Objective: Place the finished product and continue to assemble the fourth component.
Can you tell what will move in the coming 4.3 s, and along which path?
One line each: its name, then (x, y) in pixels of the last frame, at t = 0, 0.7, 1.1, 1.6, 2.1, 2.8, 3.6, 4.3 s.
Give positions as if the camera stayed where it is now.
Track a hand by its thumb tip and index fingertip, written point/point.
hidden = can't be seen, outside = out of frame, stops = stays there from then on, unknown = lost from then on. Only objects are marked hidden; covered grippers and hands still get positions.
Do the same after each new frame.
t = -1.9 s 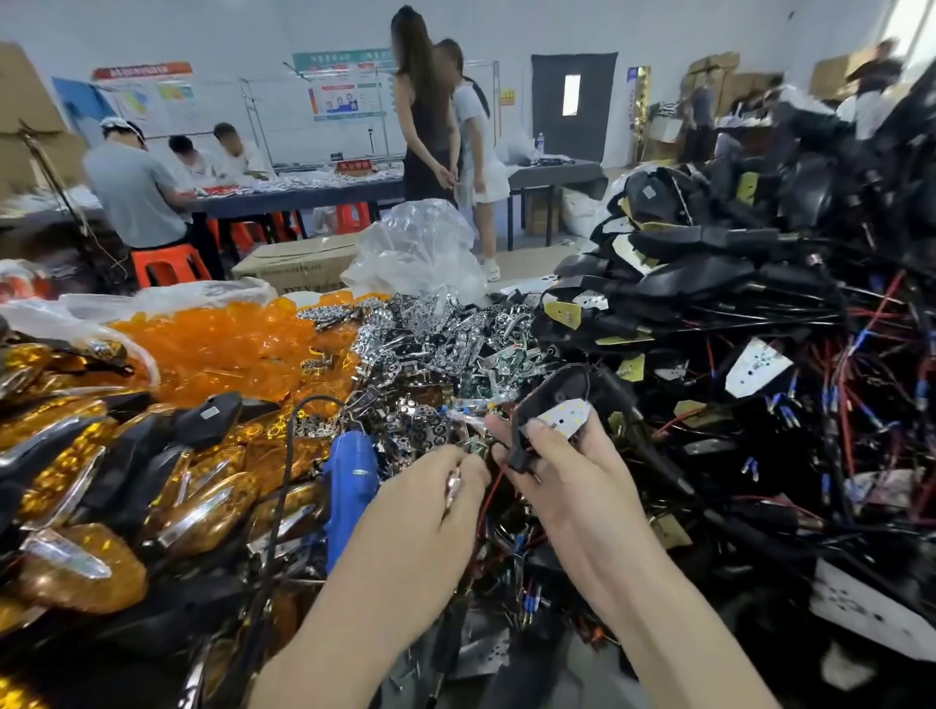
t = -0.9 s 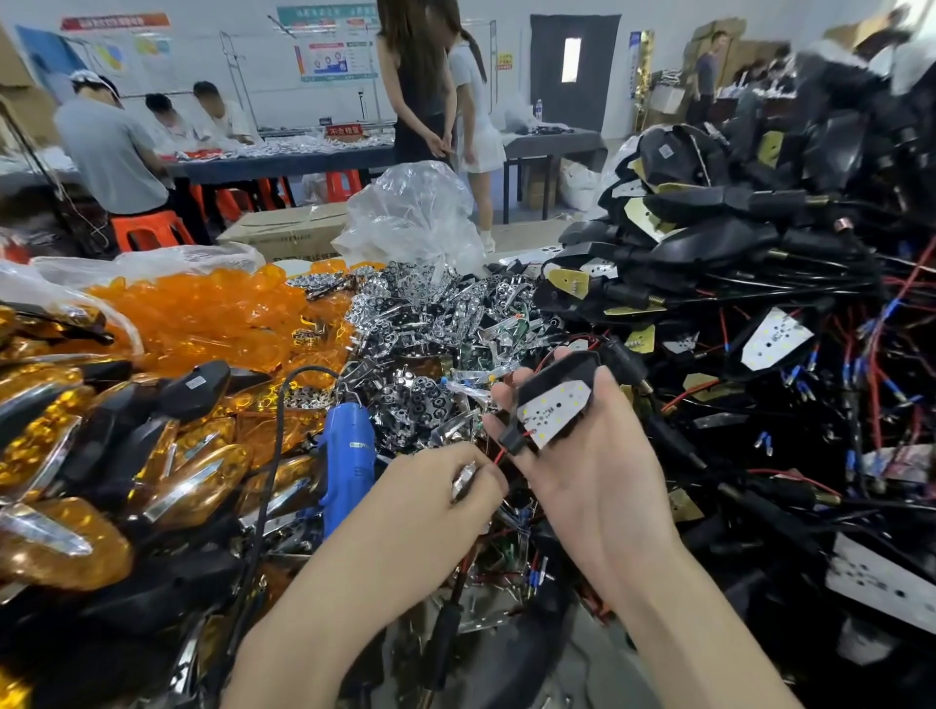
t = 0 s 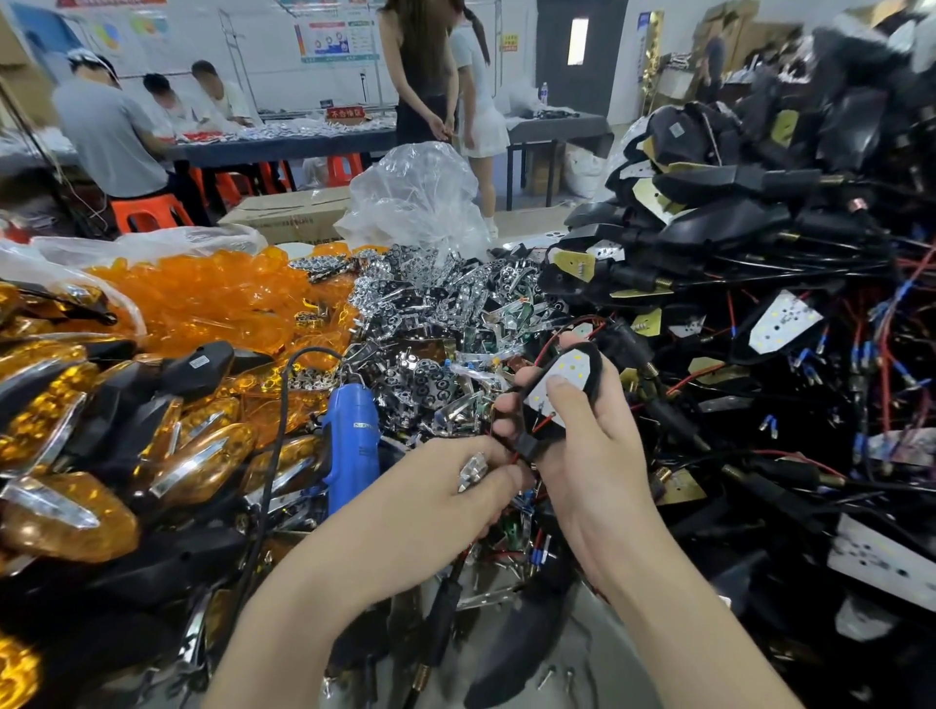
black turn-signal housing with LED board and cable: (560, 390) (546, 396) (545, 405) (545, 406) (541, 412) (537, 417) (538, 418) (555, 410)
chrome multi-hole reflector: (472, 471) (468, 477) (468, 481) (468, 480) (466, 485) (469, 486) (379, 411) (420, 648)
left hand: (526, 464)/(509, 500) (511, 471)/(493, 489) (508, 475)/(488, 495) (510, 472)/(490, 494) (511, 481)/(490, 500) (513, 486)/(496, 511) (429, 382)/(454, 436) (465, 627)/(449, 588)
right hand: (544, 376)/(543, 342) (529, 385)/(531, 342) (556, 364)/(538, 352) (553, 363)/(537, 356) (546, 371)/(533, 359) (546, 374)/(518, 375) (540, 377)/(517, 375) (571, 370)/(549, 362)

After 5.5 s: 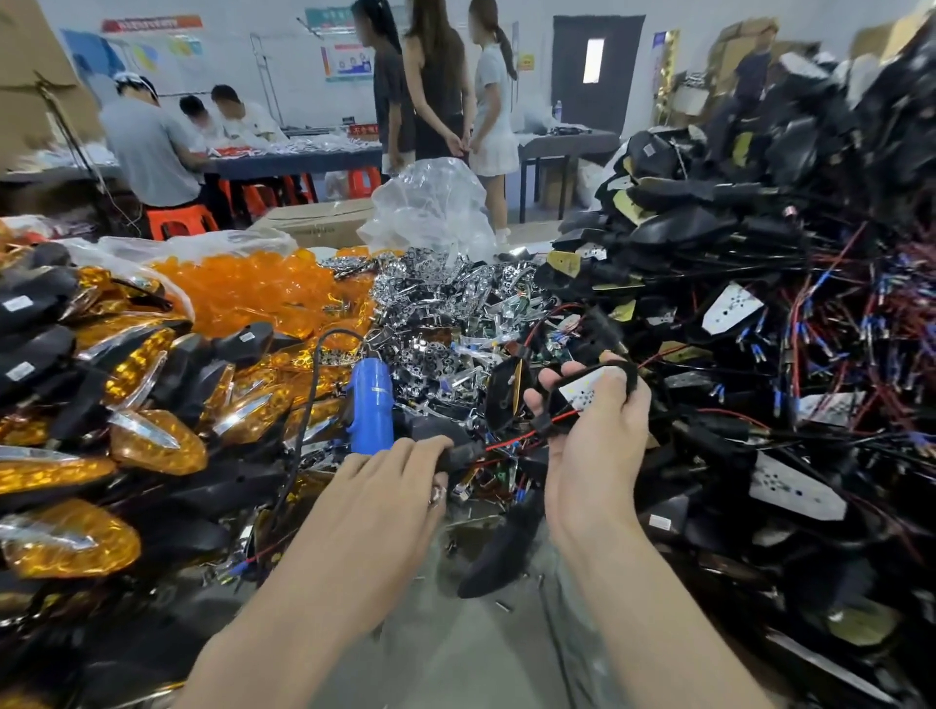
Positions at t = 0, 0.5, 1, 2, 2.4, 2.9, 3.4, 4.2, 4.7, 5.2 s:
black turn-signal housing with LED board and cable: (585, 390) (573, 403) (558, 411) (553, 408) (547, 409) (545, 412) (541, 414) (555, 407) (549, 411) (543, 409)
chrome multi-hole reflector: (437, 493) (471, 491) (482, 482) (392, 430) (382, 461) (367, 464) (405, 463) (437, 477) (472, 504) (376, 454)
left hand: (437, 478)/(445, 454) (486, 475)/(492, 427) (483, 500)/(478, 458) (424, 400)/(453, 392) (360, 394)/(387, 409) (360, 402)/(383, 397) (375, 398)/(423, 389) (462, 487)/(467, 454) (500, 494)/(478, 492) (406, 437)/(402, 453)
right hand: (611, 371)/(597, 357) (596, 382)/(577, 369) (582, 393)/(552, 390) (548, 382)/(548, 374) (538, 387)/(540, 378) (537, 387)/(536, 376) (536, 384)/(529, 369) (556, 378)/(547, 366) (548, 382)/(537, 373) (547, 378)/(538, 365)

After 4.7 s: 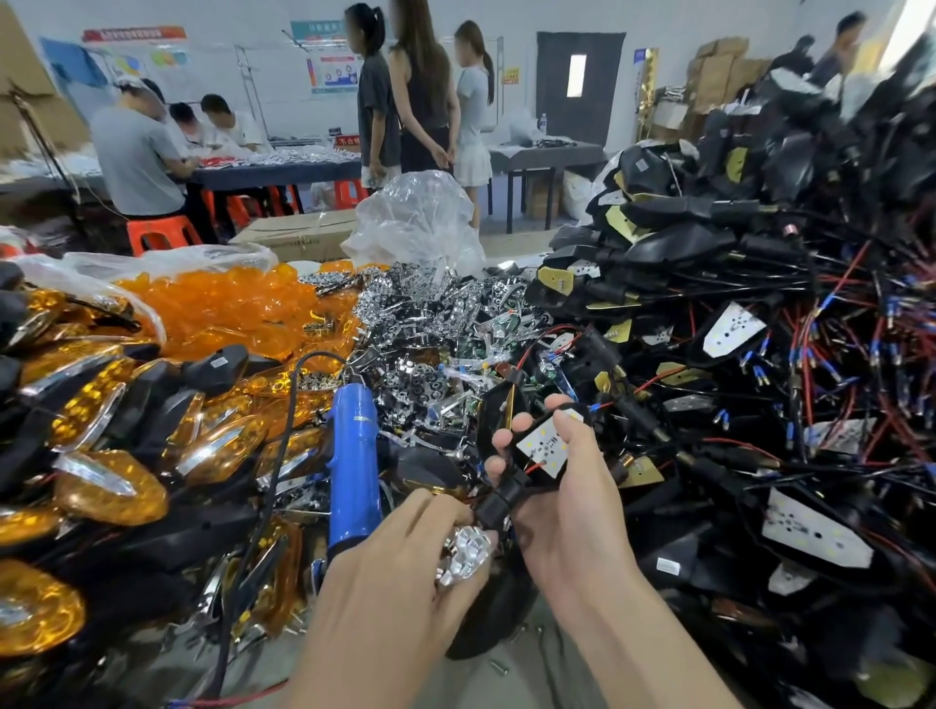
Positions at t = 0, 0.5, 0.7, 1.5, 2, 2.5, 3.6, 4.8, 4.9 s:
black turn-signal housing with LED board and cable: (547, 446) (539, 442) (534, 443) (527, 441) (508, 447) (498, 451) (500, 466) (503, 471) (503, 473)
chrome multi-hole reflector: (465, 554) (356, 507) (384, 479) (440, 504) (450, 482) (457, 471) (487, 459) (502, 466) (501, 466)
left hand: (495, 541)/(470, 539) (389, 488)/(386, 501) (416, 502)/(423, 471) (516, 542)/(462, 439) (503, 515)/(441, 403) (499, 506)/(440, 400) (508, 514)/(461, 413) (475, 482)/(478, 427) (475, 481)/(480, 428)
right hand: (545, 412)/(532, 402) (543, 407)/(533, 395) (538, 412)/(527, 398) (529, 408)/(521, 398) (507, 416)/(489, 407) (496, 425)/(480, 411) (505, 426)/(473, 419) (530, 427)/(507, 424) (531, 428)/(507, 423)

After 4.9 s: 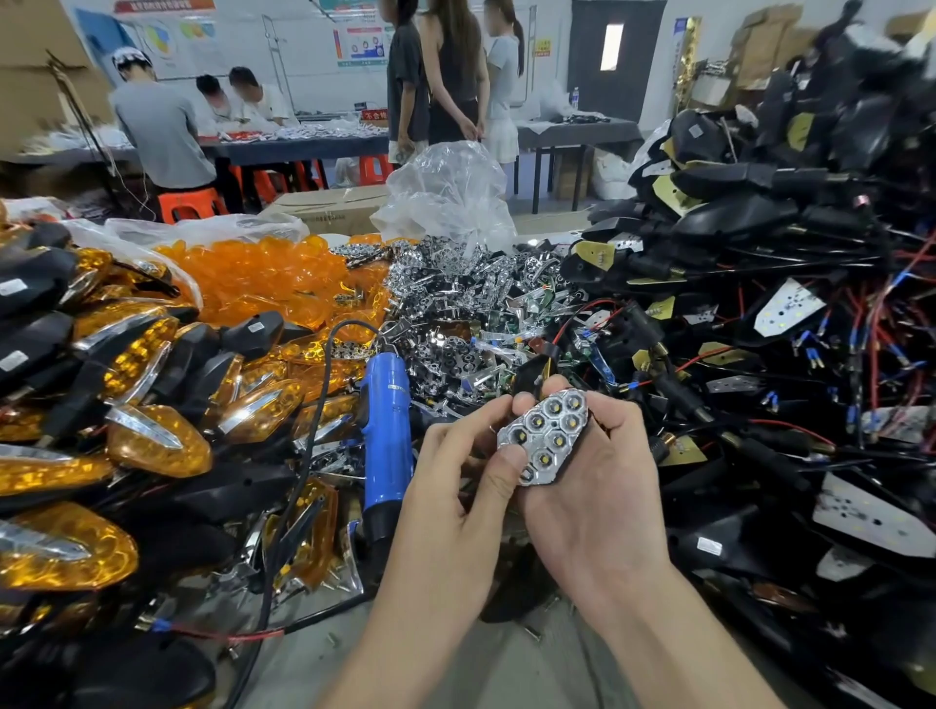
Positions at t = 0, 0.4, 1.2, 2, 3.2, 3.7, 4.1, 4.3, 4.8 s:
black turn-signal housing with LED board and cable: (546, 443) (546, 444) (624, 415) (642, 408) (612, 420) (612, 421) (612, 422) (611, 423) (578, 431)
chrome multi-hole reflector: (544, 436) (546, 438) (634, 408) (653, 400) (620, 411) (621, 413) (620, 413) (620, 414) (583, 423)
left hand: (517, 449)/(522, 397) (529, 449)/(527, 397) (532, 501)/(534, 485) (514, 509)/(484, 535) (524, 508)/(533, 511) (526, 515)/(534, 507) (522, 512)/(532, 495) (523, 517)/(533, 506) (521, 453)/(544, 452)
right hand: (577, 398)/(553, 392) (549, 398)/(548, 396) (635, 361)/(651, 357) (655, 353)/(665, 344) (623, 364)/(637, 355) (626, 362)/(627, 354) (615, 359)/(616, 355) (618, 361)/(611, 355) (578, 373)/(568, 368)

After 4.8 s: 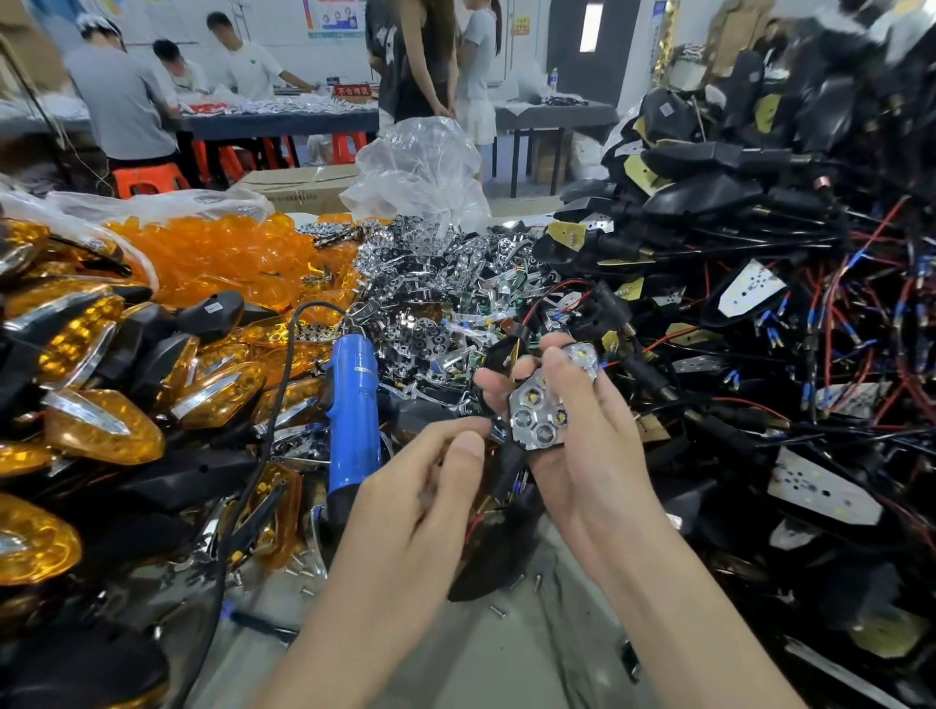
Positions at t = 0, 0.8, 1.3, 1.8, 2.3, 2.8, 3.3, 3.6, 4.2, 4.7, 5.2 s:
black turn-signal housing with LED board and cable: (543, 409) (507, 430) (505, 428) (495, 431) (500, 426) (496, 428) (543, 403) (557, 399) (499, 417) (483, 426) (473, 424)
chrome multi-hole reflector: (547, 401) (508, 420) (505, 421) (493, 425) (498, 421) (494, 423) (546, 396) (560, 392) (497, 411) (483, 420) (472, 418)
left hand: (481, 430)/(507, 430) (489, 436)/(496, 456) (485, 433)/(499, 447) (493, 441)/(507, 430) (489, 432)/(500, 423) (489, 431)/(500, 437) (496, 496)/(502, 459) (502, 501)/(495, 446) (496, 448)/(514, 460) (490, 455)/(506, 448) (477, 444)/(488, 390)
right hand: (543, 351)/(532, 346) (497, 360)/(473, 394) (495, 369)/(478, 377) (500, 366)/(468, 392) (558, 349)/(473, 383) (505, 346)/(467, 387) (533, 352)/(530, 354) (552, 349)/(542, 348) (479, 376)/(471, 386) (462, 394)/(454, 401) (455, 390)/(437, 415)

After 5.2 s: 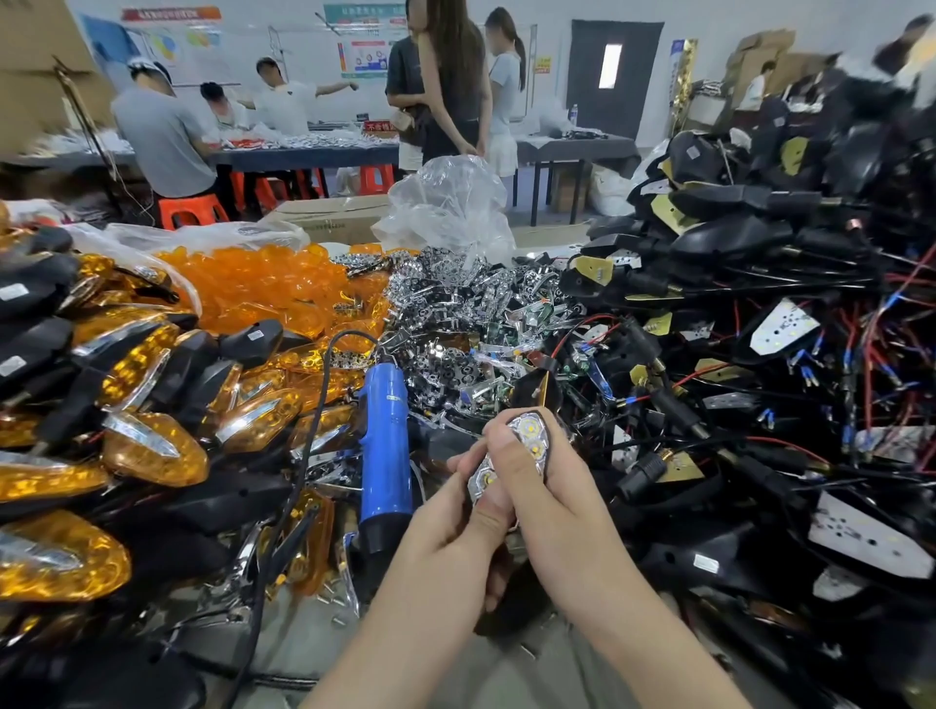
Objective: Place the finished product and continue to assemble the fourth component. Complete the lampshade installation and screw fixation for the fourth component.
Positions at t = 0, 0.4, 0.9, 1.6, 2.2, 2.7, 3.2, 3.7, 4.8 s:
black turn-signal housing with LED board and cable: (510, 462) (516, 460) (518, 460) (607, 464) (598, 456) (546, 395) (546, 400) (526, 452) (552, 473)
chrome multi-hole reflector: (510, 456) (516, 454) (518, 454) (614, 453) (605, 447) (552, 387) (551, 392) (529, 440) (554, 463)
orange lampshade lens: hidden hidden hidden hidden hidden hidden hidden (461, 387) (479, 448)
left hand: (516, 483)/(524, 428) (518, 483)/(539, 489) (517, 474)/(543, 489) (330, 420)/(392, 436) (367, 433)/(420, 440) (319, 286)/(329, 278) (353, 284)/(363, 285) (404, 389)/(419, 362) (489, 492)/(468, 456)
right hand: (494, 428)/(475, 451) (500, 421)/(484, 438) (506, 420)/(492, 437) (610, 386)/(600, 384) (602, 386)/(590, 383) (552, 336)/(546, 329) (552, 352)/(542, 339) (527, 365)/(484, 365) (519, 416)/(514, 412)

